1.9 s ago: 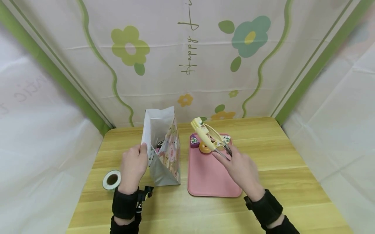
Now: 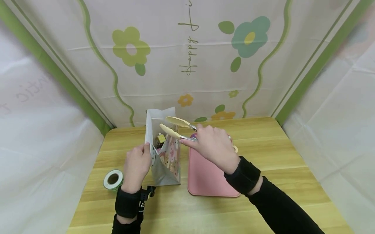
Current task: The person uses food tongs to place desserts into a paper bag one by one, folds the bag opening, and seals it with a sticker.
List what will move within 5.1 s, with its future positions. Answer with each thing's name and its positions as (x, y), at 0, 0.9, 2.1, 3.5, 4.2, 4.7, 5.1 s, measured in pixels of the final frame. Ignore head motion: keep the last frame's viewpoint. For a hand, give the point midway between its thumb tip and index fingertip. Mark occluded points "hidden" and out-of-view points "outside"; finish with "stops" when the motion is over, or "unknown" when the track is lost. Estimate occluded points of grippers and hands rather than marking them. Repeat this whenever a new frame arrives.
cream food tongs: (181, 129) (216, 148) (212, 152) (212, 151) (214, 152) (216, 150) (217, 143)
golden donut with pink icing: (205, 146) (205, 146) (205, 146) (206, 145) (206, 146) (207, 143) (206, 133)
right hand: (192, 143) (222, 157) (218, 163) (219, 159) (220, 162) (223, 162) (223, 150)

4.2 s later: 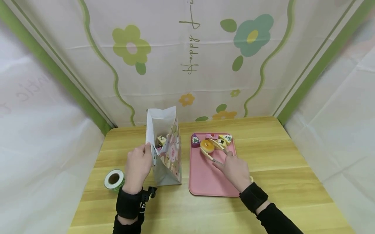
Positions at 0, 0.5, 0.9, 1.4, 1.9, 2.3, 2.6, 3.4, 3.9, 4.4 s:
cream food tongs: (216, 152) (218, 150) (218, 143) (208, 127) (183, 120) (184, 119) (183, 120) (195, 116) (228, 141) (232, 145)
golden donut with pink icing: (207, 146) (208, 143) (207, 133) (196, 115) (165, 111) (170, 117) (170, 119) (162, 133) stops
right hand: (222, 162) (224, 163) (225, 151) (216, 142) (193, 134) (194, 130) (192, 129) (205, 126) (237, 150) (241, 152)

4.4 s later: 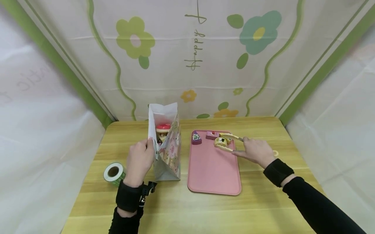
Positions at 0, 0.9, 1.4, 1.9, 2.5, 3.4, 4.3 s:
cream food tongs: (233, 144) (227, 151) (224, 155) (224, 156) (224, 157) (220, 157) (219, 152)
yellow roll cake with chocolate topping: (221, 142) (218, 147) (216, 149) (216, 150) (216, 150) (213, 149) (212, 144)
right hand: (241, 151) (235, 161) (232, 165) (231, 166) (231, 165) (228, 168) (226, 166)

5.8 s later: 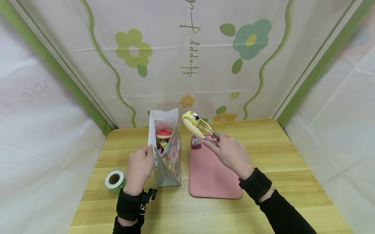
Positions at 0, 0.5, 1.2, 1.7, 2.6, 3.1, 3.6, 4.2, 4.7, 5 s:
cream food tongs: (203, 131) (180, 124) (179, 127) (179, 131) (208, 133) (207, 148) (205, 149) stops
yellow roll cake with chocolate topping: (191, 118) (167, 112) (166, 122) (166, 133) (162, 145) stops
right hand: (212, 145) (193, 136) (190, 136) (192, 140) (216, 145) (214, 159) (211, 159) stops

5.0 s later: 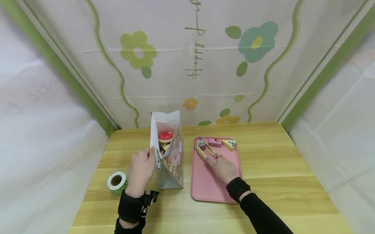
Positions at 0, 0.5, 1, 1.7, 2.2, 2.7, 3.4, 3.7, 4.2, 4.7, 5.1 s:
cream food tongs: (208, 153) (211, 154) (214, 156) (213, 156) (215, 155) (217, 153) (216, 145) (208, 138) (185, 132) (179, 134) (178, 133)
purple cake slice: (200, 144) (204, 144) (207, 145) (205, 141) (207, 139) (209, 137) (207, 129) (198, 121) (171, 119) (164, 125) (163, 126)
right hand: (213, 164) (216, 165) (220, 168) (219, 168) (221, 168) (223, 167) (222, 158) (216, 149) (197, 147) (191, 147) (190, 146)

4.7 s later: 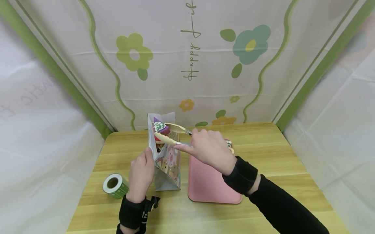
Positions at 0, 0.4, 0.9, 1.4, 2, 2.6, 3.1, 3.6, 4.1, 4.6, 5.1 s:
cream food tongs: (176, 135) (174, 134) (174, 133) (212, 131) (237, 146) (236, 147) (235, 147) (235, 149) (234, 150) (235, 149) (234, 152)
purple cake slice: (161, 127) (159, 127) (159, 149) (159, 149) (159, 149) (159, 149) (159, 149) hidden hidden hidden hidden
left hand: (148, 157) (147, 158) (148, 157) (139, 157) (133, 153) (133, 153) (135, 153) (145, 154) (149, 153) (153, 152) (155, 152)
right hand: (188, 148) (186, 147) (188, 146) (221, 144) (247, 159) (243, 156) (243, 156) (243, 158) (241, 161) (242, 161) (240, 165)

